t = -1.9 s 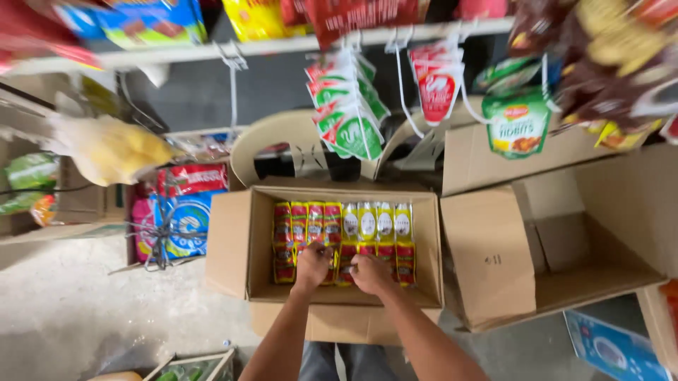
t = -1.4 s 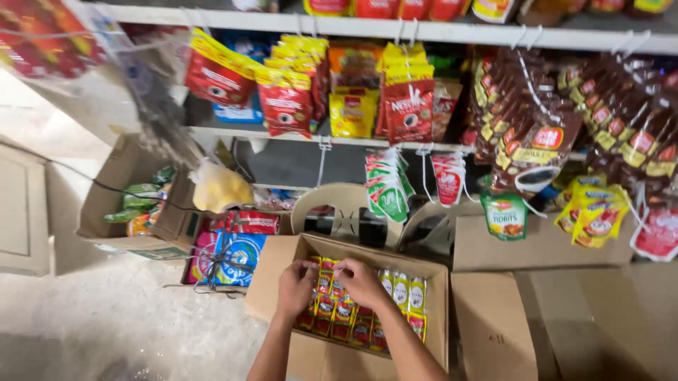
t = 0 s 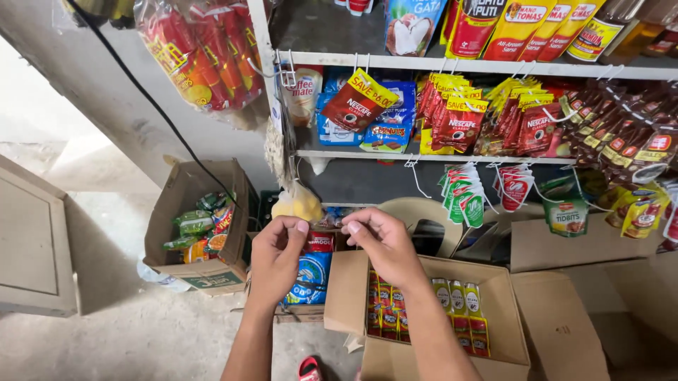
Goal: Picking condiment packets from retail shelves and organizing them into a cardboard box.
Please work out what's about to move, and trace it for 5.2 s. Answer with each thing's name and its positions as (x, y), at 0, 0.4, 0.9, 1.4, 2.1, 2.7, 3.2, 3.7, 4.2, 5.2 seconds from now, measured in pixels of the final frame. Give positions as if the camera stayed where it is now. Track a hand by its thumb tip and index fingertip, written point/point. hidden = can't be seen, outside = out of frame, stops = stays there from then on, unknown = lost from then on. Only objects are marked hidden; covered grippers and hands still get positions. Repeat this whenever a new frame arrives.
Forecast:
yellow and red Datu Puti pouch: hidden outside outside outside outside outside outside outside hidden (567, 202)
left hand: (302, 223)/(307, 229) (314, 187)/(313, 180) (312, 49)/(313, 46) outside outside outside outside outside outside (531, 158)/(534, 168)
right hand: (351, 227)/(344, 224) (358, 192)/(351, 183) (401, 90)/(396, 76) outside outside outside outside outside outside (531, 223)/(496, 181)

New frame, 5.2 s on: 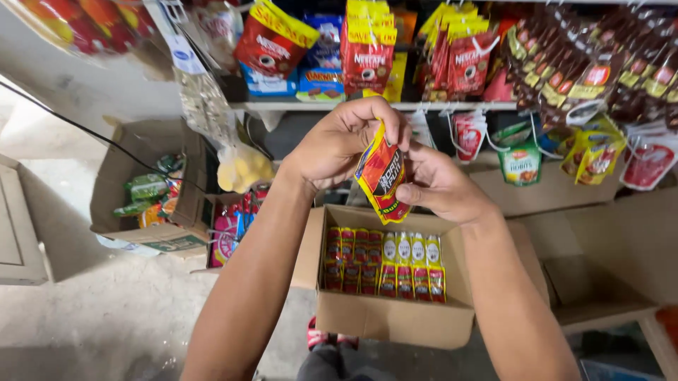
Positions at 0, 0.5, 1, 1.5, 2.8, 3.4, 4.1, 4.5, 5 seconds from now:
yellow and red Datu Puti pouch: (383, 177) (394, 221) (383, 249) (383, 278) (379, 298) (377, 305) (381, 301) (366, 297) (366, 297)
left hand: (385, 126)/(392, 136) (368, 198)/(383, 203) (374, 231)/(381, 233) (378, 260)/(378, 259) (383, 288)/(372, 282) (372, 302)/(370, 299) (377, 287)/(381, 271) (379, 277)/(375, 248) (404, 244)/(395, 225)
right hand: (402, 191)/(380, 148) (391, 230)/(393, 206) (390, 245)/(387, 236) (388, 276)/(389, 270) (390, 301)/(392, 303) (387, 302)/(391, 304) (396, 295)/(391, 277) (400, 287)/(400, 284) (396, 249)/(396, 255)

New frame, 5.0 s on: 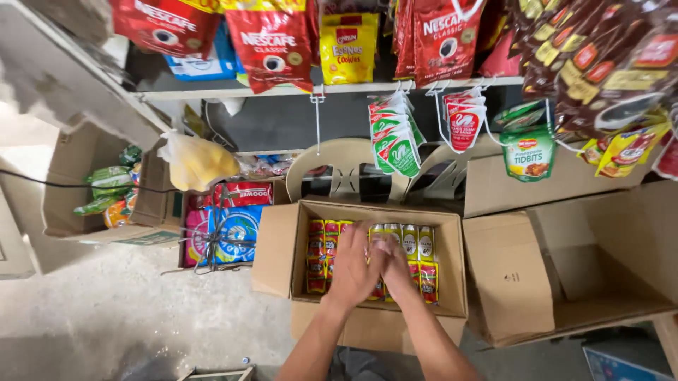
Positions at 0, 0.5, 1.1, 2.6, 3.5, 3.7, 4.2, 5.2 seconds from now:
left hand: (379, 248)/(369, 223) (364, 218)/(388, 205) (350, 255)/(346, 222) (199, 227)/(192, 193) outside outside outside outside
right hand: (375, 245)/(377, 251) (410, 278)/(419, 196) (504, 313)/(420, 273) (201, 259)/(153, 220) outside outside outside outside

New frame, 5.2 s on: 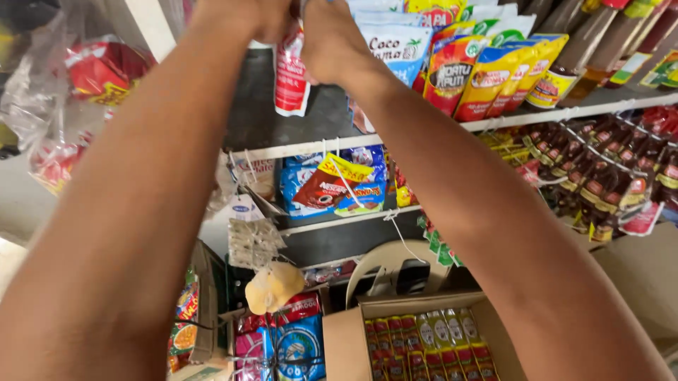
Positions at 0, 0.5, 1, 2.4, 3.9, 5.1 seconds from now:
red Silver Swan soy sauce pouch: (291, 70) (412, 111) outside (457, 363) outside outside

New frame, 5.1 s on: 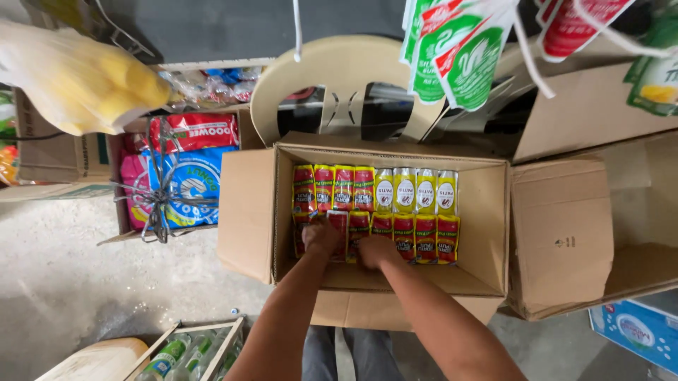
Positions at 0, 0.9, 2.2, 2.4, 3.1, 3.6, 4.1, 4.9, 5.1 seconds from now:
red Silver Swan soy sauce pouch: (337, 233) outside stops
left hand: (331, 236)/(324, 226) (349, 324)/(327, 327) unknown
right hand: (364, 255)/(367, 254) (399, 291)/(389, 288) unknown

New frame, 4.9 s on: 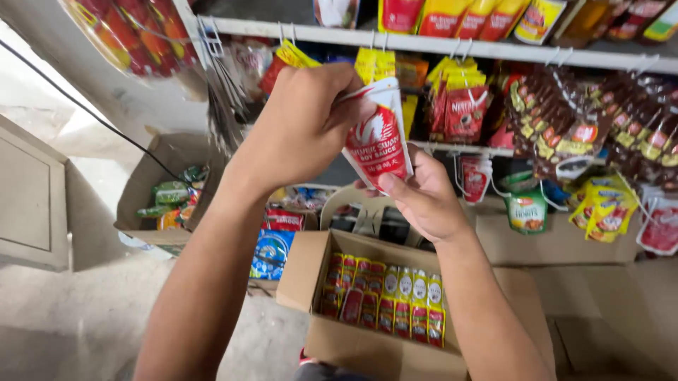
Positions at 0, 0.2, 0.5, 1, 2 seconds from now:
red Silver Swan soy sauce pouch: (376, 143) (383, 196) (386, 258) (368, 277) (353, 309)
left hand: (368, 105)/(350, 105) (354, 180)/(349, 166) (375, 261)/(383, 240) (370, 276)/(371, 263) (348, 321)/(349, 298)
right hand: (383, 179)/(374, 152) (407, 218)/(398, 198) (405, 248)/(401, 242) (377, 279)/(380, 271) (363, 318)/(362, 295)

